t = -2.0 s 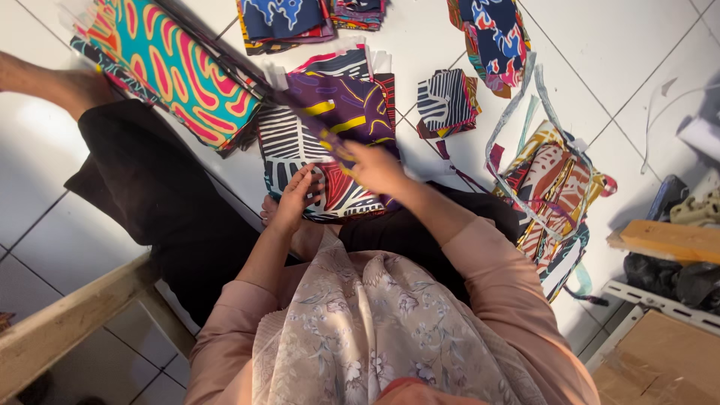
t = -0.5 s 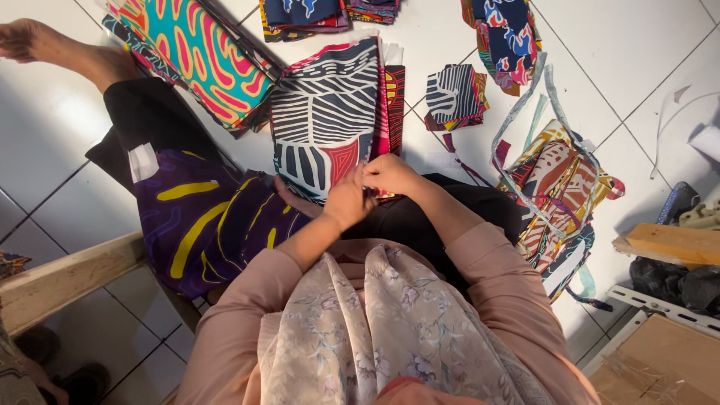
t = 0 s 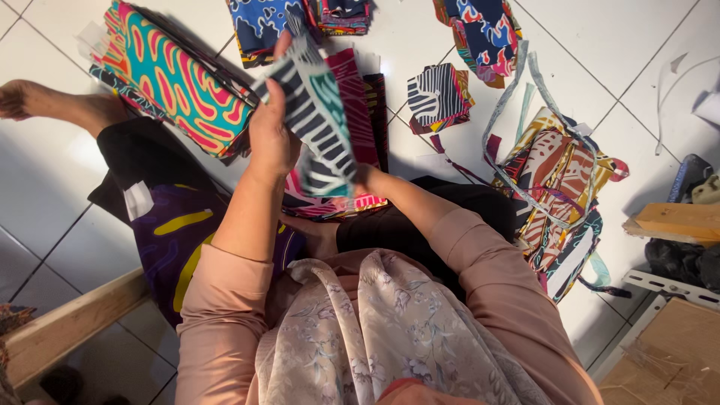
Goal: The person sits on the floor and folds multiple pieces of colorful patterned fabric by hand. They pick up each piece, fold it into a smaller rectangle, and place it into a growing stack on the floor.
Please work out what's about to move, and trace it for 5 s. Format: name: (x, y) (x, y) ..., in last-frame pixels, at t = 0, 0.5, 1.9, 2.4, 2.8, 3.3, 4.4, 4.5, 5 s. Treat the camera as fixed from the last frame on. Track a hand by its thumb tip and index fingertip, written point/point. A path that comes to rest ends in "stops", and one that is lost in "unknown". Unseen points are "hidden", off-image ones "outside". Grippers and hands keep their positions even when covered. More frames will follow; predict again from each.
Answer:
large striped fabric with red and teal panels: (315, 113) (335, 135) (325, 142) (328, 161) stops
left hand: (267, 79)/(285, 43) (304, 199)/(284, 183) (293, 212)/(284, 192) (193, 152)/(195, 150) (221, 157)/(222, 154) (216, 153)/(215, 143) (230, 158)/(212, 144) (231, 160)/(213, 145) (230, 153)/(218, 149)
right hand: (330, 165)/(325, 178) (371, 135)/(388, 105) (348, 147)/(350, 137) (232, 135)/(227, 113) (211, 131)/(192, 103) (225, 156)/(220, 140) (236, 160)/(229, 154) (241, 161)/(232, 154) (272, 65)/(266, 47)

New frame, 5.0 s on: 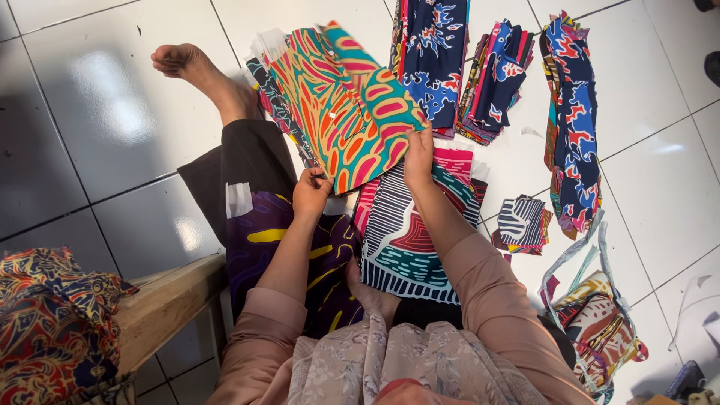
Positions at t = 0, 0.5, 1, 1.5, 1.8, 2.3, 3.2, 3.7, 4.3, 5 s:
teal fabric with pink and yellow ovals: (347, 110) (318, 111) (313, 113) (439, 214) (428, 203) stops
olive green fabric with pink lines: hidden hidden hidden (329, 107) (329, 111) (319, 107) (353, 105) (346, 106) (339, 108) (339, 108)
small purple and yellow fabric piece: hidden hidden hidden hidden hidden hidden (347, 98) (344, 93) (358, 150) (362, 190)
left hand: (331, 180)/(321, 171) (327, 177)/(325, 172) (324, 175)/(325, 168) (331, 177)/(325, 174) (326, 177)/(329, 177) (331, 177)/(333, 176) (333, 182)/(329, 171) (332, 179)/(328, 172) (324, 166)/(324, 152) (288, 164)/(285, 147)
right hand: (411, 130)/(412, 115) (348, 181)/(348, 174) (344, 140)/(345, 119) (455, 234)/(451, 211) (363, 194)/(359, 176) (341, 178)/(340, 170) (442, 122)/(437, 119) (342, 123)/(345, 112) (380, 135)/(372, 137) (372, 196)/(374, 191)

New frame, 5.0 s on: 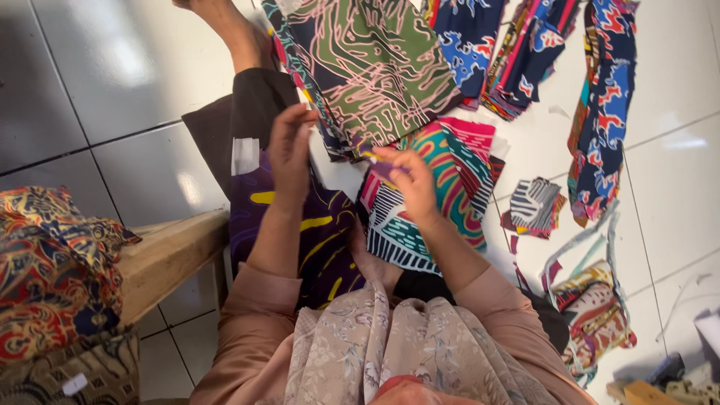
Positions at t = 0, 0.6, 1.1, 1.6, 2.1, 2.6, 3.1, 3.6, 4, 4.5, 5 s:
large purple fabric with yellow strokes: (304, 231) (304, 231) (304, 231) (304, 231) (304, 231) (304, 231) (304, 231) (283, 241) (337, 215) (345, 203) (341, 199)
olive green fabric with pink lines: (371, 68) (371, 68) (366, 77) (379, 53) (376, 212) (525, 301) (499, 307) stops
small purple and yellow fabric piece: (380, 164) (310, 229) stops
left hand: (307, 127)/(305, 107) (301, 197)/(288, 175) (293, 209)/(281, 181) (331, 221)/(332, 192) (345, 199)/(345, 178) (483, 287)/(468, 292) (248, 199)/(217, 174) (268, 215)/(264, 201) (289, 181)/(278, 171) (313, 219)/(297, 175) (327, 204)/(328, 199)
right hand: (392, 173)/(395, 168) (333, 215)/(334, 193) (357, 155)/(350, 141) (378, 119)/(379, 116) (382, 294)/(378, 282) outside/(596, 391) (376, 265)/(374, 252) (330, 216)/(330, 211) (408, 197)/(409, 192) (349, 227)/(357, 219) (344, 237)/(344, 231)

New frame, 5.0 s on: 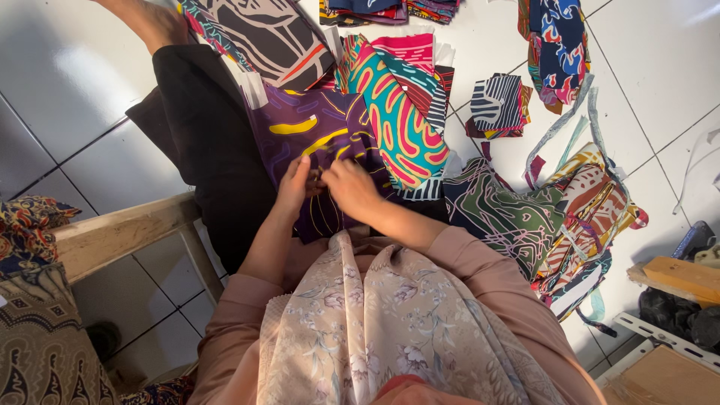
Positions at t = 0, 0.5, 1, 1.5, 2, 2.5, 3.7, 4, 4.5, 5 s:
large purple fabric with yellow strokes: (317, 152) (319, 154) (322, 153) (331, 155) (336, 156) (329, 170) (329, 172) (330, 177) stops
small purple and yellow fabric piece: (358, 133) (363, 135) (367, 145) (365, 138) hidden hidden hidden hidden hidden hidden
left hand: (307, 161)/(310, 158) (333, 169)/(318, 144) (347, 168)/(340, 159) (304, 163)/(272, 143) (313, 174)/(306, 163) (316, 177)/(306, 162) (316, 177)/(298, 152) (315, 178)/(301, 154) stops
right hand: (330, 186)/(327, 181) (369, 165)/(372, 160) (371, 175)/(390, 165) (382, 173)/(376, 162) (381, 173)/(372, 156) (390, 132)/(400, 118) (408, 181)/(404, 159) (420, 183)/(408, 172) (463, 126)/(459, 125) (489, 113)/(485, 114)

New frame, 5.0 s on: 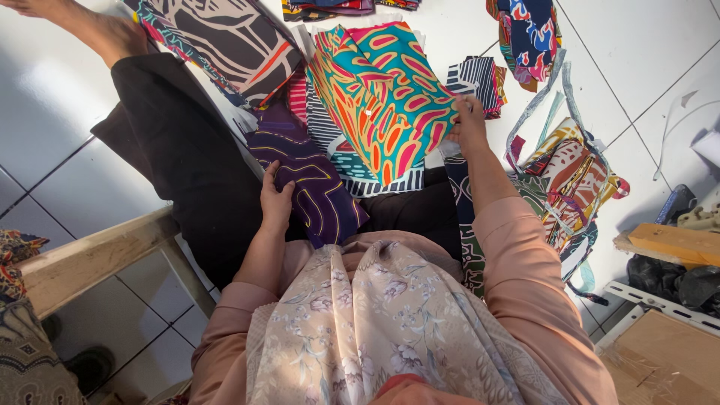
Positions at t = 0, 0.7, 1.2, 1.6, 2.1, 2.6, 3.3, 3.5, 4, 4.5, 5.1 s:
large purple fabric with yellow strokes: (304, 180) (303, 179) (305, 177) (293, 167) (349, 147) (357, 154) (338, 177) (263, 168) (218, 215) (220, 200) (220, 200)
teal fabric with pink and yellow ovals: (380, 104) (362, 104) (360, 104) (362, 106) (366, 94) (374, 90) (343, 96) (203, 101) (156, 170) (230, 153) (230, 153)
left hand: (293, 182)/(279, 161) (289, 180)/(253, 159) (294, 180)/(290, 168) (275, 181)/(269, 145) (339, 175)/(328, 158) (340, 154)/(331, 128) (305, 152)/(296, 132) (234, 174)/(209, 161) (172, 204)/(150, 199) (206, 149)/(156, 115) (354, 188)/(348, 162)
right hand: (460, 98)/(457, 99) (395, 138)/(390, 131) (389, 134)/(399, 116) (387, 135)/(397, 115) (371, 164)/(361, 165) (381, 148)/(366, 156) (359, 193)/(343, 175) (331, 210)/(315, 184) (299, 251)/(277, 216) (442, 111)/(447, 96) (494, 102)/(509, 97)

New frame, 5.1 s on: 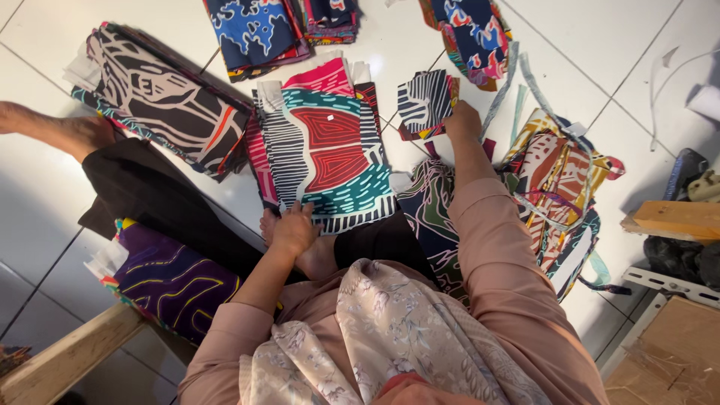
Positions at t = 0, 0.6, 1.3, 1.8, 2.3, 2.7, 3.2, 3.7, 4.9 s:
large purple fabric with yellow strokes: (174, 281) (174, 281) (174, 281) (174, 281) (174, 281) (174, 281) (174, 281) (190, 285) (189, 312)
large striped fabric with red and teal panels: (328, 154) (328, 154) (328, 154) (328, 154) (318, 155) (294, 152) (290, 161) (299, 169) (299, 169)
teal fabric with pink and yellow ovals: (115, 270) (115, 270) (115, 270) (115, 270) (115, 270) (115, 270) (115, 270) (51, 335) outside
small navy and white striped fabric piece: (424, 101) (422, 92) (332, 152) (336, 163) (334, 162) hidden hidden hidden hidden
left hand: (321, 229)/(312, 205) (308, 218)/(298, 201) (303, 184)/(298, 177) (336, 174)/(323, 171) (351, 212)/(351, 202) (292, 177)/(292, 177) (289, 199)/(275, 185) (134, 280)/(126, 281) (163, 281)/(155, 279)
right hand: (443, 116)/(456, 108) (447, 93)/(448, 91) (345, 167)/(345, 164) (366, 152)/(377, 148) (363, 169)/(374, 166) (294, 210)/(295, 207) (314, 178)/(316, 166) (243, 261)/(235, 241) (182, 308)/(170, 265)

